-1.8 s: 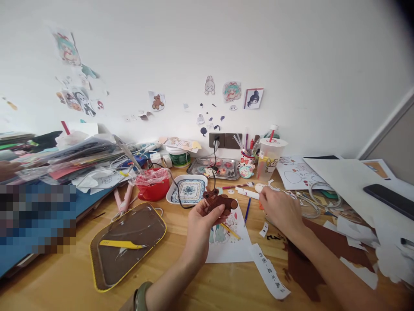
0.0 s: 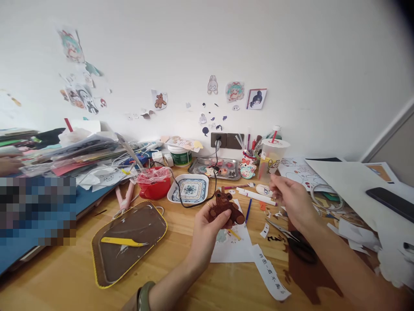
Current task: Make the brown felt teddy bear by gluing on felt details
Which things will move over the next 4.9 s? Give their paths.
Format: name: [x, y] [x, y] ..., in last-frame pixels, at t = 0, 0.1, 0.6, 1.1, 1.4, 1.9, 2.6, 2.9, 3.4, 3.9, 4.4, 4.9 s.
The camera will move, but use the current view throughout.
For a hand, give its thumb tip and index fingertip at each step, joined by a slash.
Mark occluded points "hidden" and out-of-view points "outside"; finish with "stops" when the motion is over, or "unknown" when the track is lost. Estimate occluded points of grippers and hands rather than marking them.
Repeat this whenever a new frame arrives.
brown felt teddy bear: [226, 210] [226, 210] [208, 199] [211, 204] [212, 205] [217, 209] [219, 220] [220, 217] [221, 217] [223, 218] [224, 220] [226, 217]
yellow tweezers: [234, 233] [234, 233] [234, 233] [242, 193] [236, 192] [229, 198] [231, 202] [233, 197] [222, 201] [221, 202] [218, 200] [216, 198]
left hand: [230, 210]/[231, 206] [230, 210]/[230, 206] [213, 196]/[211, 192] [213, 199]/[211, 190] [215, 195]/[215, 196] [220, 198]/[215, 200] [219, 197]/[218, 203] [216, 196]/[217, 202] [217, 198]/[218, 203] stops
right hand: [269, 178]/[268, 186] [255, 185]/[251, 181] [230, 213]/[230, 214] [245, 196]/[242, 196] [248, 196]/[244, 192] [243, 200]/[239, 195] [246, 202]/[238, 198] [248, 199]/[242, 193] [249, 203]/[235, 194] [246, 205]/[236, 194] [255, 197]/[245, 185] [242, 208]/[235, 197]

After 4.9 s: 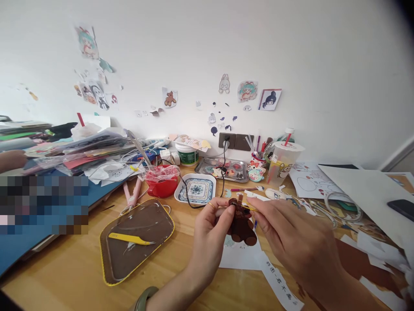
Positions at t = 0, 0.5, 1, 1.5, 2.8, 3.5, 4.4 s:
brown felt teddy bear: [241, 223] [241, 223] [243, 225] [243, 230] [250, 243] [241, 231] [242, 232]
yellow tweezers: [250, 207] [247, 208] [247, 210] [247, 212] [262, 197] [249, 212] [248, 212]
left hand: [233, 204]/[234, 209] [234, 207]/[233, 209] [234, 210]/[233, 212] [235, 209]/[233, 214] [248, 219]/[246, 225] [236, 208]/[234, 213] [237, 211]/[235, 215]
right hand: [259, 214]/[251, 202] [262, 217]/[252, 205] [264, 220]/[252, 206] [259, 219]/[252, 207] [267, 203]/[259, 200] [261, 211]/[254, 209] [258, 213]/[254, 212]

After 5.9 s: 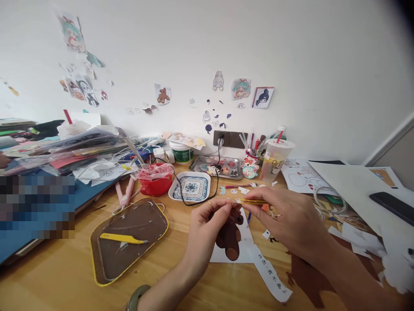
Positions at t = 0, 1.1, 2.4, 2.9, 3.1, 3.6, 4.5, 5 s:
brown felt teddy bear: [230, 233] [235, 225] [232, 225] [228, 217] [231, 211] [231, 212] [231, 213] [233, 216]
yellow tweezers: [254, 202] [255, 203] [238, 204] [252, 197] [250, 201] [239, 202] [237, 202] [234, 204]
left hand: [232, 203]/[237, 207] [231, 202]/[227, 196] [229, 203]/[224, 202] [224, 198]/[213, 191] [223, 198]/[219, 192] [225, 201]/[225, 195] [228, 203]/[225, 200] [229, 204]/[225, 202]
right hand: [249, 203]/[247, 199] [255, 203]/[250, 201] [250, 204]/[248, 208] [248, 198]/[247, 196] [245, 201]/[244, 196] [245, 205]/[243, 202] [247, 205]/[244, 204] [243, 204]/[243, 209]

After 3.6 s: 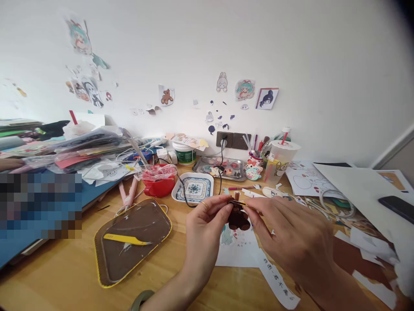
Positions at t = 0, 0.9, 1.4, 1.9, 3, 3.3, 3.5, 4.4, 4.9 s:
yellow tweezers: [246, 206] [243, 205] [240, 208] [239, 207] [243, 204] [243, 204] [244, 206] [254, 207] [253, 208]
left hand: [232, 204]/[231, 198] [234, 206]/[231, 203] [235, 207]/[231, 205] [233, 207]/[226, 204] [233, 206]/[229, 203] [234, 206]/[231, 202] [235, 207]/[232, 203] [232, 205]/[227, 205] [230, 207]/[225, 206]

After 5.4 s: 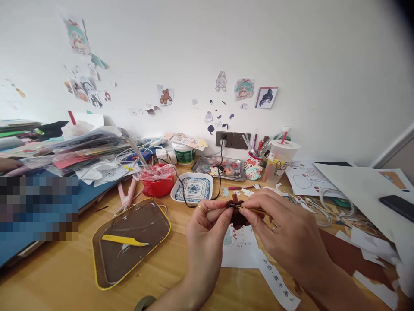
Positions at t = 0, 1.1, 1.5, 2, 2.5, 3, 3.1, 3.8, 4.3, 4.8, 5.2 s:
brown felt teddy bear: [238, 215] [239, 215] [237, 214] [244, 225] [239, 230] [234, 235] [223, 220] [244, 236] [236, 212] [229, 225] [220, 211]
yellow tweezers: [252, 209] [250, 209] [250, 210] [260, 191] [265, 203] [259, 207] [268, 201] [267, 207] [267, 203] [259, 211] [261, 205]
left hand: [232, 208]/[225, 208] [233, 210]/[226, 210] [232, 209]/[226, 209] [236, 210]/[228, 211] [232, 206]/[229, 204] [230, 200]/[235, 213] [221, 195]/[228, 206] [248, 216]/[231, 200] [231, 214]/[225, 193] [238, 207]/[231, 202] [234, 207]/[230, 203]
right hand: [247, 208]/[247, 212] [243, 207]/[247, 218] [241, 208]/[244, 217] [260, 191]/[262, 200] [254, 202]/[255, 202] [252, 207]/[252, 206] [256, 202]/[257, 200] [253, 207]/[250, 213] [252, 200]/[251, 207] [243, 210]/[243, 217] [248, 207]/[245, 202]

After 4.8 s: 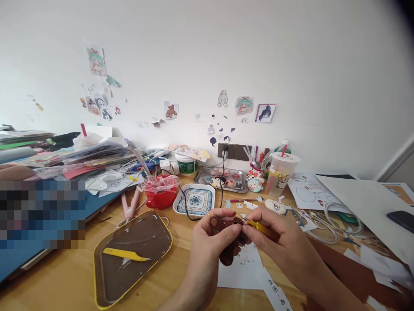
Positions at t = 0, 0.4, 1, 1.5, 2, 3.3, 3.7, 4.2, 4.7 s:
brown felt teddy bear: [231, 241] [223, 227] [218, 231] [219, 232] [218, 230] [220, 225] [220, 225] [220, 227] [223, 230]
yellow tweezers: [260, 227] [262, 221] [246, 227] [245, 227] [246, 227] [262, 208] [247, 226] [242, 224] [244, 227]
left hand: [240, 223]/[233, 217] [236, 223]/[232, 219] [234, 225]/[229, 220] [234, 226]/[229, 221] [236, 223]/[230, 223] [233, 220]/[232, 220] [234, 220]/[233, 220] [236, 221]/[233, 222] [237, 226]/[234, 227]
right hand: [245, 226]/[245, 233] [250, 223]/[247, 218] [255, 231]/[249, 225] [257, 236]/[249, 221] [252, 233]/[252, 231] [263, 212]/[249, 202] [267, 232]/[250, 229] [264, 232]/[246, 223] [263, 238]/[249, 230]

